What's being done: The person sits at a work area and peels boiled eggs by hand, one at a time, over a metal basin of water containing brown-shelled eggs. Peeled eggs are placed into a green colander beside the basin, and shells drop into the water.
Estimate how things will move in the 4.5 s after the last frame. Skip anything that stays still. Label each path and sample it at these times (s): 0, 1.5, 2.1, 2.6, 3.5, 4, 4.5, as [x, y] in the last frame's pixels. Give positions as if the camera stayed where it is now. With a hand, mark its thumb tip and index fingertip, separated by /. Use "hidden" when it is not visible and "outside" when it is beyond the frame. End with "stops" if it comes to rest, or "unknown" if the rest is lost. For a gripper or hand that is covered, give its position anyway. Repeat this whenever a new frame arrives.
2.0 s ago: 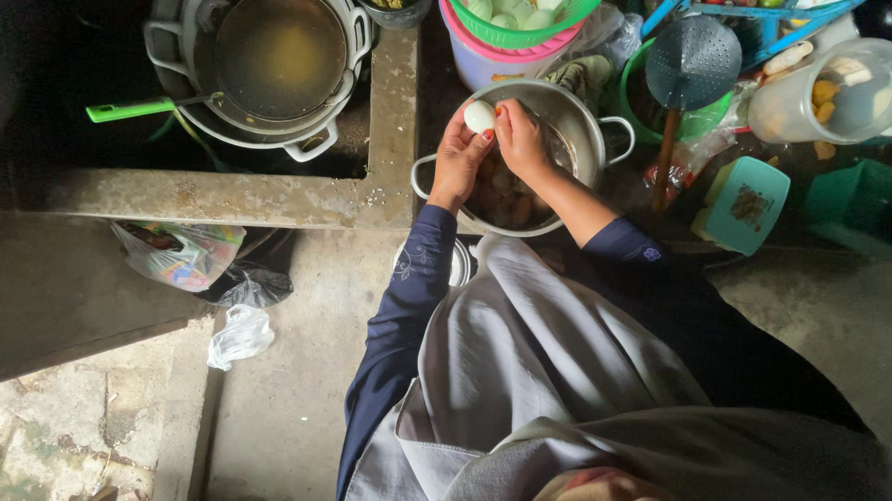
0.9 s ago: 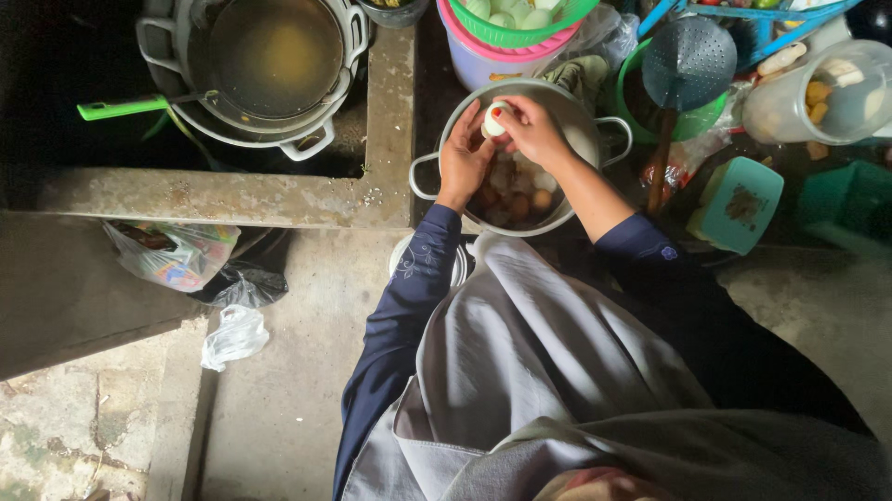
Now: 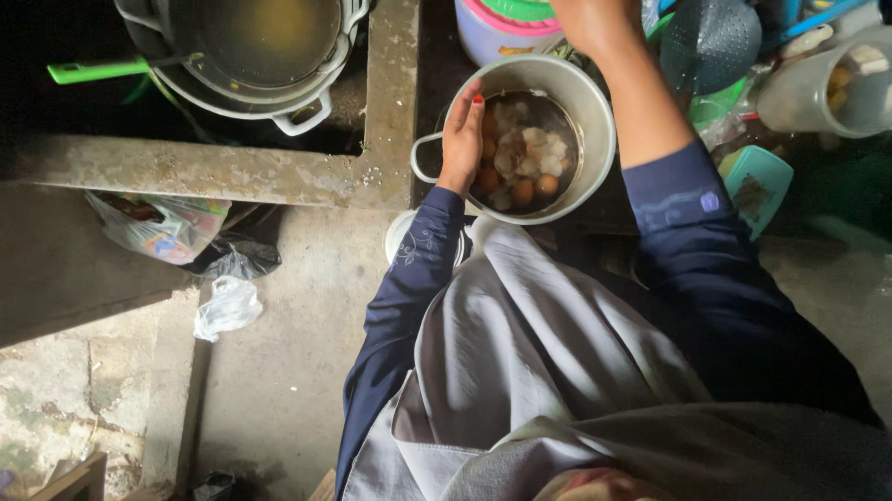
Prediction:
boiled egg: hidden [375, 65] [484, 78] [379, 104] [518, 120] [525, 119] [526, 117]
left hand: [480, 92]/[482, 69] [495, 116]/[483, 93] [497, 126]/[479, 85] [497, 155]/[493, 130] [533, 134]/[515, 102] [535, 128]/[518, 90] [531, 124]/[519, 89]
right hand: [538, 16]/[541, 12] [371, 81]/[354, 48] [483, 72]/[470, 53] [371, 122]/[351, 93] [524, 110]/[512, 100] [541, 97]/[535, 95] [534, 93]/[531, 96]

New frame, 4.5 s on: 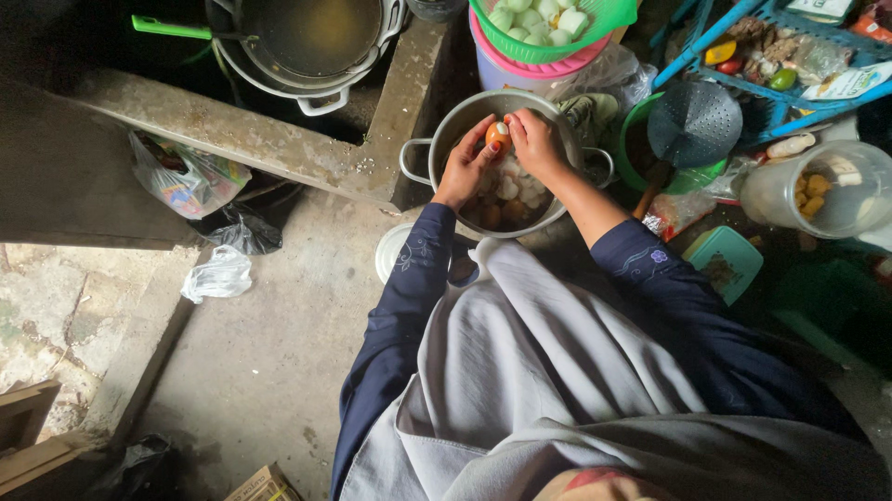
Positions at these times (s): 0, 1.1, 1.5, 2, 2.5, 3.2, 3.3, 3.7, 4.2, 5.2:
boiled egg: [498, 135] [479, 129] [483, 129] [471, 123] [479, 127] [478, 125] [480, 127] [482, 125] [475, 123] [467, 115]
left hand: [499, 140]/[496, 109] [492, 135]/[481, 104] [487, 130]/[483, 106] [469, 123]/[474, 105] [475, 123]/[484, 108] [480, 124]/[483, 109] [479, 125]/[485, 110] [476, 123]/[480, 110] [470, 125]/[475, 109] [464, 117]/[466, 103]
right hand: [508, 116]/[507, 119] [487, 108]/[486, 117] [496, 120]/[493, 126] [487, 132]/[493, 134] [491, 115]/[488, 120] [481, 103]/[480, 109] [490, 101]/[488, 109] [491, 99]/[485, 105] [492, 100]/[490, 98] [491, 111]/[489, 104]

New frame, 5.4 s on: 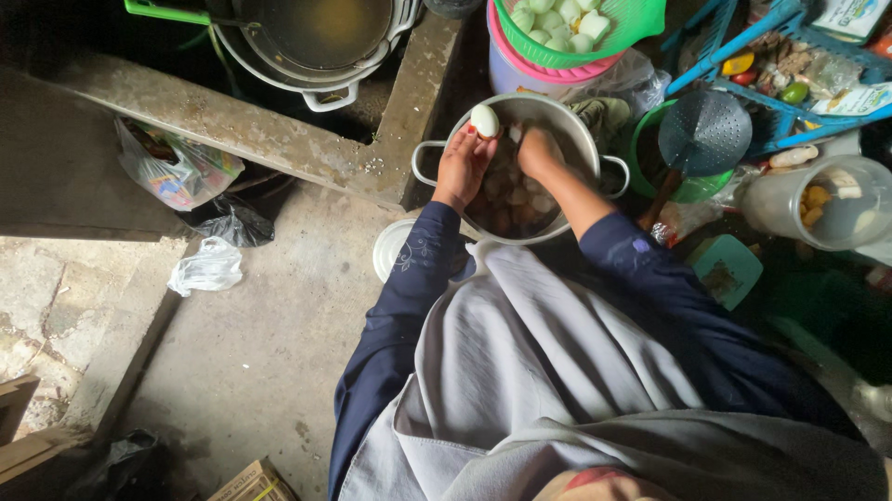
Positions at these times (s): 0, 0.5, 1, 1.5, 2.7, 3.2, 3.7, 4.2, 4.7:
boiled egg: [485, 121] [491, 122] [493, 123] [496, 120] [486, 132] [490, 138] [487, 133] [488, 135] [494, 138]
right hand: [517, 138]/[515, 132] [500, 101]/[497, 111] [511, 103]/[507, 104] [505, 94]/[500, 106] [498, 120]/[497, 115] [504, 122]/[505, 121] [524, 126]/[518, 123] [495, 125]/[495, 121] [513, 118]/[510, 132]

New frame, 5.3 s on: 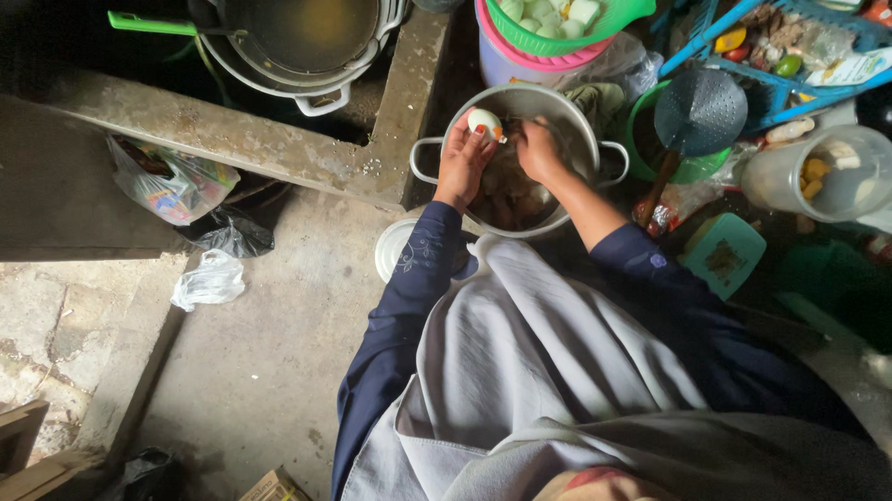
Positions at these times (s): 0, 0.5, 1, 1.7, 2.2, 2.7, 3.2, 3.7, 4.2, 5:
boiled egg: [485, 124] [485, 127] [473, 123] [534, 33] hidden hidden hidden hidden hidden hidden
boiled egg: hidden hidden hidden hidden hidden [487, 128] [415, 73] [402, 60] [495, 132] [503, 147]
left hand: [482, 125]/[478, 103] [483, 122]/[480, 102] [459, 116]/[484, 112] [471, 116]/[484, 108] [458, 129]/[467, 113] [470, 138]/[475, 132] [493, 164]/[487, 154] [488, 159]/[482, 134] [494, 146]/[483, 110] [505, 157]/[505, 130]
right hand: [513, 107]/[507, 117] [504, 123]/[496, 120] [531, 168]/[534, 168] [526, 56]/[534, 14] [513, 100]/[510, 95] [481, 133]/[476, 126] [405, 76]/[408, 52] [400, 51]/[397, 37] [512, 128]/[505, 123] [515, 144]/[514, 143]

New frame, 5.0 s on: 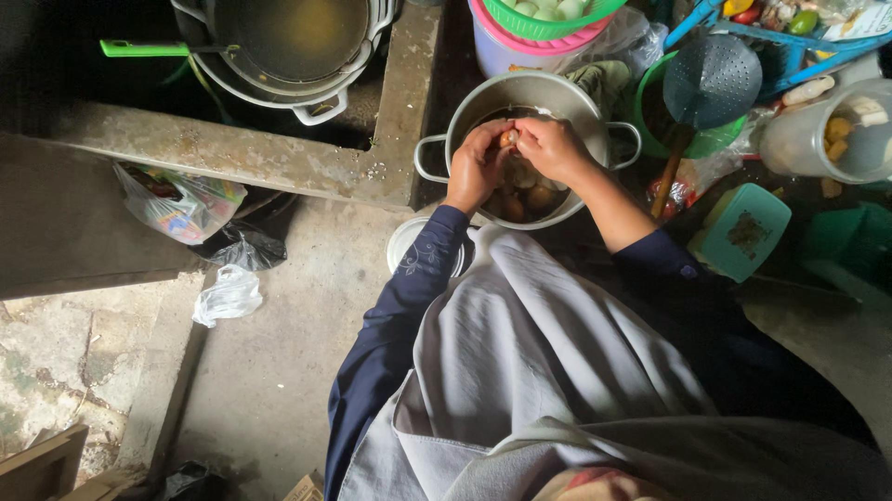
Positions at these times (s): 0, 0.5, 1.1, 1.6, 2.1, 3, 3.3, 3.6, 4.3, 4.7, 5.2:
boiled egg: [509, 139] [507, 137] [505, 139] [501, 131] [500, 125] [497, 115] [499, 115] [503, 116] [504, 114] [505, 116] [498, 112]
left hand: [511, 150]/[510, 122] [511, 151]/[502, 121] [515, 154]/[498, 129] [507, 144]/[494, 120] [506, 137]/[494, 112] [494, 118]/[499, 102] [500, 122]/[499, 100] [500, 122]/[502, 103] [497, 121]/[501, 100] [495, 120]/[503, 100] [488, 115]/[498, 98]
right hand: [521, 135]/[519, 134] [523, 133]/[520, 125] [517, 136]/[514, 125] [524, 117]/[517, 110] [512, 99]/[503, 108] [521, 160]/[526, 153] [510, 104]/[508, 109] [516, 102]/[513, 108] [513, 97]/[511, 105] [518, 95]/[512, 111] [527, 142]/[530, 116]

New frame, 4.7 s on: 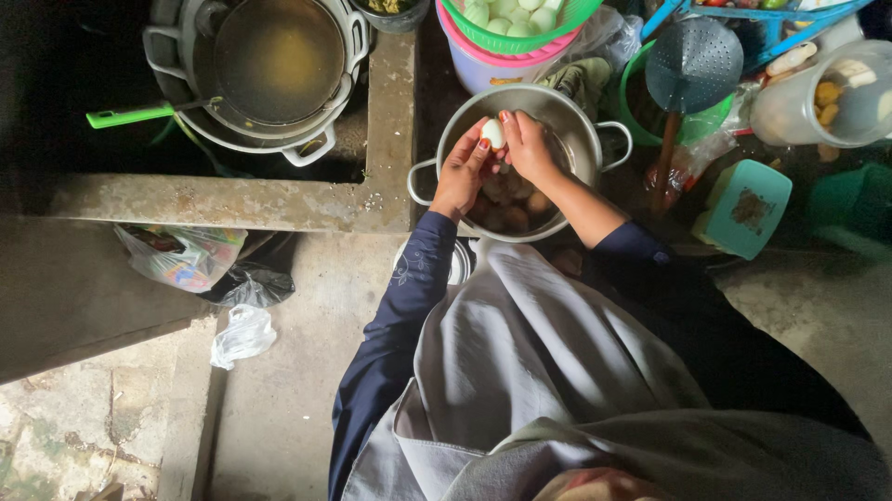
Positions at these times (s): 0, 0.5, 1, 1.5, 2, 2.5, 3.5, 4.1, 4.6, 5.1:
boiled egg: [493, 134] [486, 131] [488, 128] [487, 127] [485, 127] [484, 127] [475, 131] [482, 134] stops
right hand: [504, 112]/[500, 127] [519, 154]/[518, 127] [498, 109]/[500, 122] [502, 123]/[503, 112] [496, 110]/[491, 115] [507, 108]/[498, 113] [505, 132]/[506, 123] [499, 125]/[495, 127] [508, 128]/[508, 124] [499, 122]/[493, 123]

